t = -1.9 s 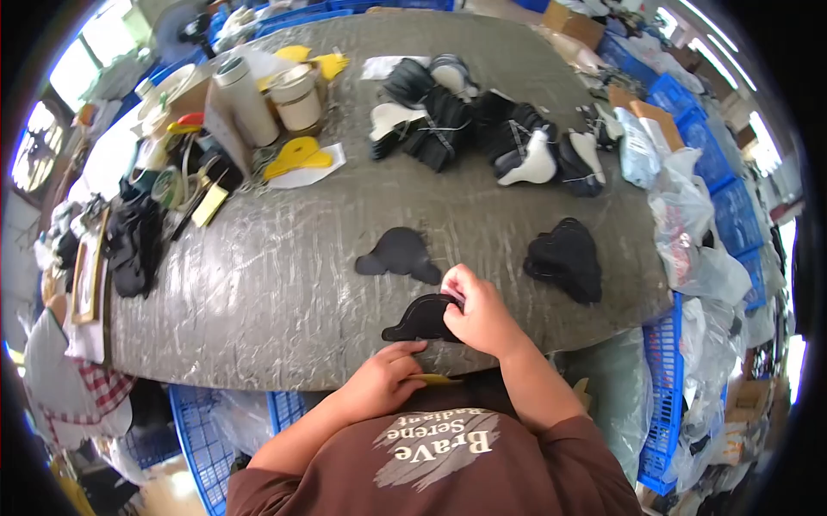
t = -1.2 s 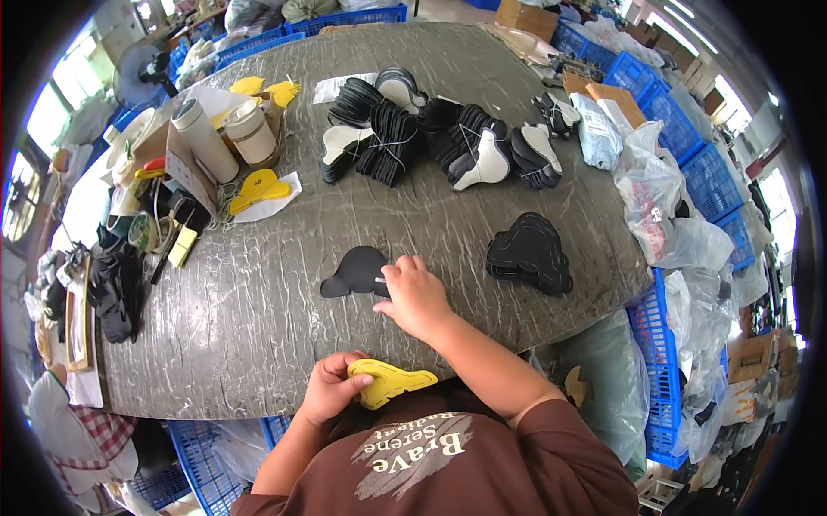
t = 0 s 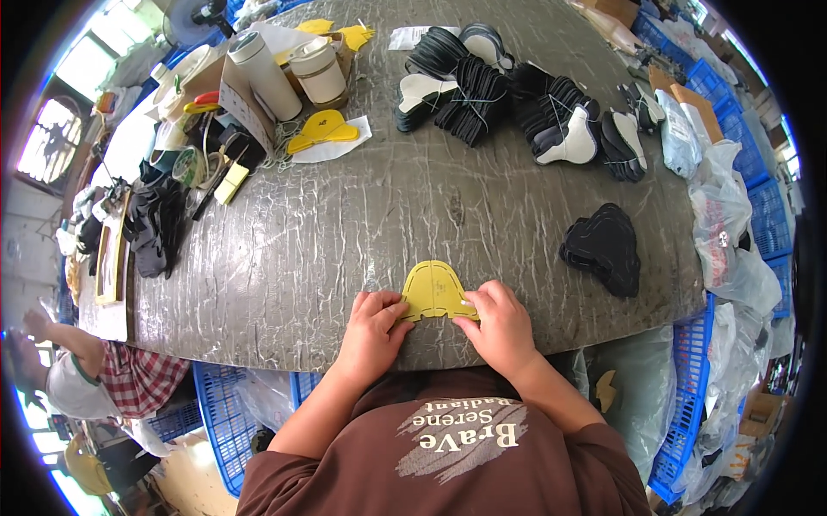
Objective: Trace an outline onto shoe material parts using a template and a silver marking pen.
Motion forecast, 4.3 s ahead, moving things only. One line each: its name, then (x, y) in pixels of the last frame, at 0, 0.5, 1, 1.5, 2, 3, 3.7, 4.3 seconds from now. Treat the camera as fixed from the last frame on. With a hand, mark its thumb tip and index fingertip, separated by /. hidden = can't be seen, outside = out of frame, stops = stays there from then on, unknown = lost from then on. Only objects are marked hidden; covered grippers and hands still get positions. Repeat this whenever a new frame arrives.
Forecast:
silver marking pen: (467, 303) (467, 302) (468, 303) (468, 302) (466, 284) (428, 272) (441, 255) (455, 253)
left hand: (406, 326)/(405, 306) (409, 323)/(407, 306) (412, 321)/(412, 307) (441, 347)/(432, 308) (459, 369)/(450, 311) stops
right hand: (459, 323)/(469, 299) (460, 322)/(469, 298) (461, 321)/(470, 299) (463, 320)/(470, 298) (459, 291)/(465, 286) (425, 269)/(430, 267) (436, 256)/(441, 254) (448, 252)/(455, 251)

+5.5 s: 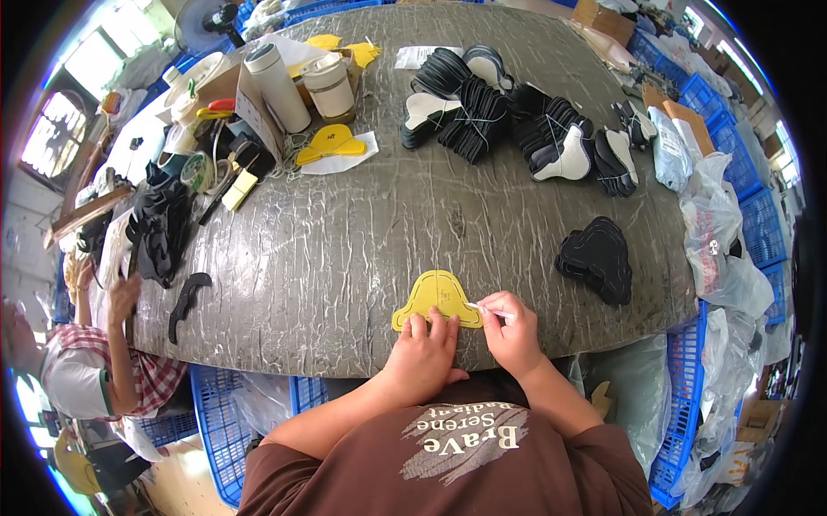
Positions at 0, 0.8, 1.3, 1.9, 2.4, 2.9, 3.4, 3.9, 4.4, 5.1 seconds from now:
yellow tracing template: (437, 298) (436, 299) (438, 304) (436, 294) (431, 294) (435, 297) (435, 299) (441, 303) (441, 308) (452, 349)
silver marking pen: (486, 308) (490, 336) (493, 324) (419, 322) (440, 315) (458, 309) (465, 312) (490, 319) (490, 322) (468, 263)
black shoe material piece: hidden hidden hidden hidden hidden hidden hidden hidden (449, 278) (441, 296)
left hand: (459, 377)/(451, 319) (460, 376)/(451, 319) (429, 299)/(429, 292) (428, 305)/(434, 292) (431, 307)/(430, 294) (429, 305)/(428, 294) (429, 306)/(428, 295) (430, 308)/(427, 294) (428, 310)/(425, 272) (423, 346)/(426, 317)
right hand: (481, 308)/(487, 308) (483, 336)/(489, 336) (480, 325)/(487, 325) (414, 327)/(418, 322) (431, 321)/(438, 317) (452, 308)/(460, 307) (453, 313)/(462, 312) (483, 316)/(489, 317) (484, 320)/(490, 321) (471, 278)/(465, 257)

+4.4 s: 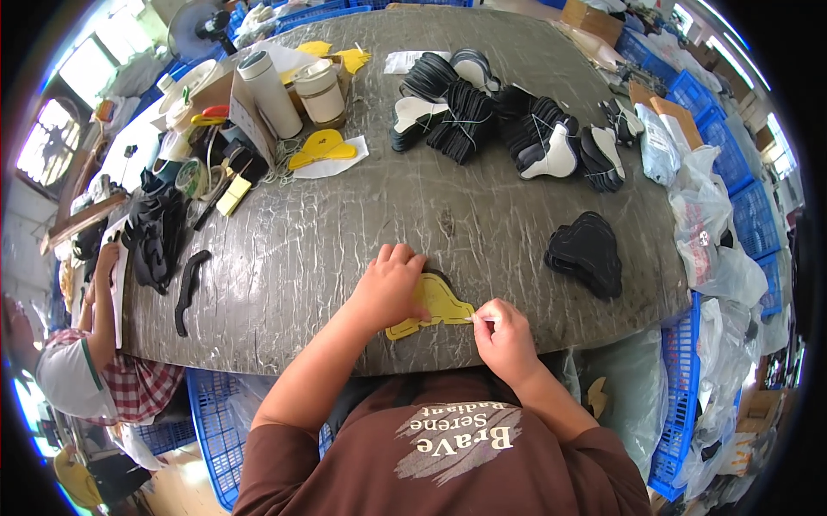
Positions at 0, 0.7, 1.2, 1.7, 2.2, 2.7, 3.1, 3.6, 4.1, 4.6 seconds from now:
yellow tracing template: (433, 304) (439, 341) (327, 292) (330, 288) (326, 289) stops
silver marking pen: (482, 319) (459, 262) (423, 276) (608, 216) (599, 236) (594, 254) (576, 305) (580, 273) hidden hidden
black shoe material piece: (441, 277) (433, 296) (409, 303) (572, 234) hidden hidden hidden hidden hidden hidden
loose stack of marked black pieces: (584, 254) (584, 254) (584, 254) (584, 254) (580, 252) (588, 264) (579, 294) (578, 274) (570, 281) (569, 276)
left hand: (421, 309)/(417, 272) (416, 345)/(419, 315) (308, 292)/(293, 275) (308, 283)/(293, 267) (535, 221)/(516, 201) (534, 284)/(541, 227) (513, 314)/(557, 244) (511, 304)/(547, 222) (508, 318)/(548, 230) (517, 307)/(543, 224)
right hand: (476, 317)/(482, 318) (463, 276)/(456, 256) (437, 291)/(437, 269) (595, 229)/(603, 210) (582, 227)/(579, 247) (562, 285)/(592, 248) (529, 332)/(595, 283) (534, 317)/(595, 251) (525, 330)/(589, 258) (529, 317)/(585, 250)

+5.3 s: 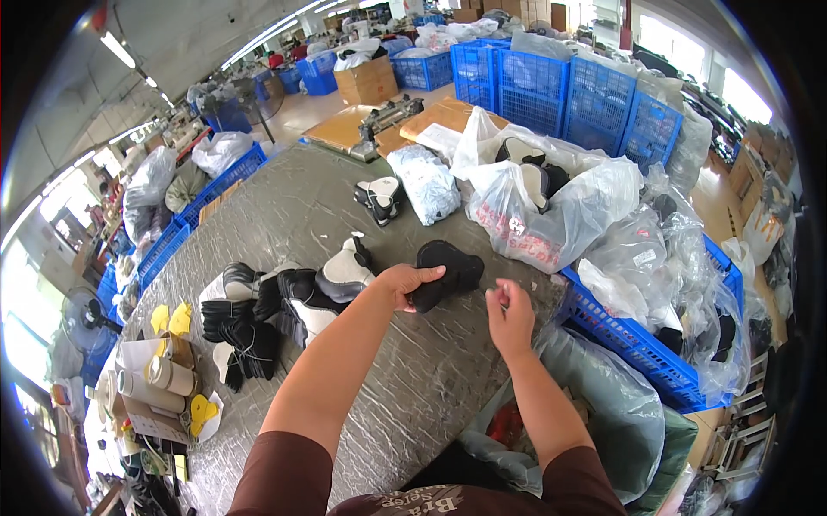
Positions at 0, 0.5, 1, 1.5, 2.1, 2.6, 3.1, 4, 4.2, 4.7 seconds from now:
silver marking pen: hidden hidden hidden hidden hidden hidden (362, 425) hidden hidden (304, 409)
thick bundle of unmarked black pieces: (257, 348) (257, 348) (260, 341) (266, 377) (305, 448) (304, 466) (341, 371) (277, 410) (274, 416) (272, 423)
thin pale rubber band: (253, 353) (255, 360) (256, 366) (258, 372) (294, 438) (283, 461) hidden hidden hidden hidden
left hand: (443, 269)/(435, 278) (430, 288)/(395, 263) (258, 339)/(209, 331) (273, 383)/(251, 359) (293, 451)/(295, 448) (272, 455)/(273, 458) (294, 470)/(289, 464) (310, 442)/(256, 402) (307, 446)/(256, 410) (307, 447)/(251, 410)
right hand: (489, 292)/(498, 285) (479, 309)/(486, 300) (485, 302)/(491, 299) (367, 402)/(370, 367) (332, 462)/(303, 426) (336, 478)/(316, 437) (350, 382)/(350, 357) (308, 438)/(281, 377) (306, 445)/(283, 380) (311, 452)/(285, 387)

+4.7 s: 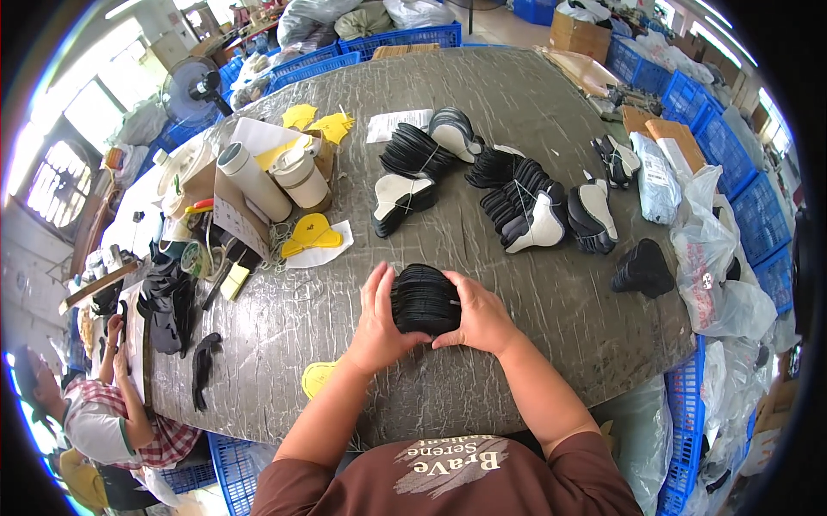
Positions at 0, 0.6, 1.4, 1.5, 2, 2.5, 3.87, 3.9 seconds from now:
yellow tracing template: (317, 378) (317, 378) (328, 391) (332, 394) (354, 365) (412, 396) (420, 392) (419, 393)
silver marking pen: (455, 302) (470, 306) (473, 378) (475, 375) (471, 364) hidden (566, 417) (568, 417)
black shoe material piece: hidden hidden (434, 354) (436, 353) (435, 346) (426, 324) (454, 377) (454, 377)
left hand: (422, 340)/(398, 271) (429, 336)/(400, 260) (326, 401)/(295, 373) (328, 403)/(302, 377) (332, 355)/(329, 336) (398, 375)/(400, 368) (390, 396)/(381, 367) (391, 398)/(382, 369)
right hand: (430, 350)/(447, 267) (450, 344)/(468, 274) (457, 391)/(467, 369) (460, 388)/(468, 366) (461, 371)/(466, 354) (456, 346)/(459, 338) (563, 422)/(565, 420) (561, 418)/(564, 415)

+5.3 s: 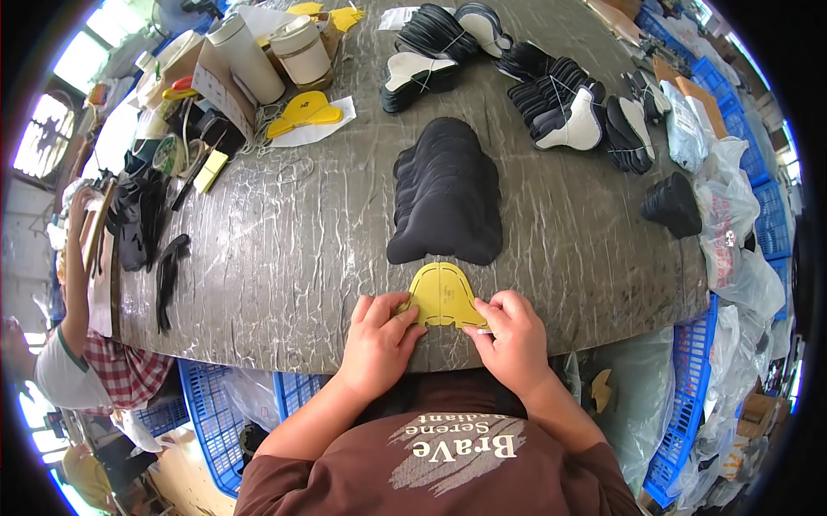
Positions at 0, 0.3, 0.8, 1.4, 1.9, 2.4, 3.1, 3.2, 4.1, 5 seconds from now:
yellow tracing template: (442, 297) (441, 295) (439, 290) (428, 292) (425, 292) (429, 293) (442, 292) stops
silver marking pen: (483, 332) (485, 329) (484, 325) (442, 296) (434, 293) (443, 271) (467, 254) (467, 254) (498, 289) (512, 332)
left hand: (417, 332)/(413, 311) (417, 329)/(415, 312) (452, 357)/(453, 318) (459, 356)/(458, 321) (456, 356)/(458, 325) (456, 354)/(459, 318) (456, 353)/(462, 318) unknown
right hand: (471, 331)/(477, 305) (473, 329)/(478, 304) (475, 327)/(478, 302) (431, 297)/(437, 293) (426, 295)/(431, 290) (437, 269)/(443, 267) (462, 250)/(466, 253) (462, 250)/(467, 253) (491, 288)/(497, 287) (502, 332)/(512, 332)

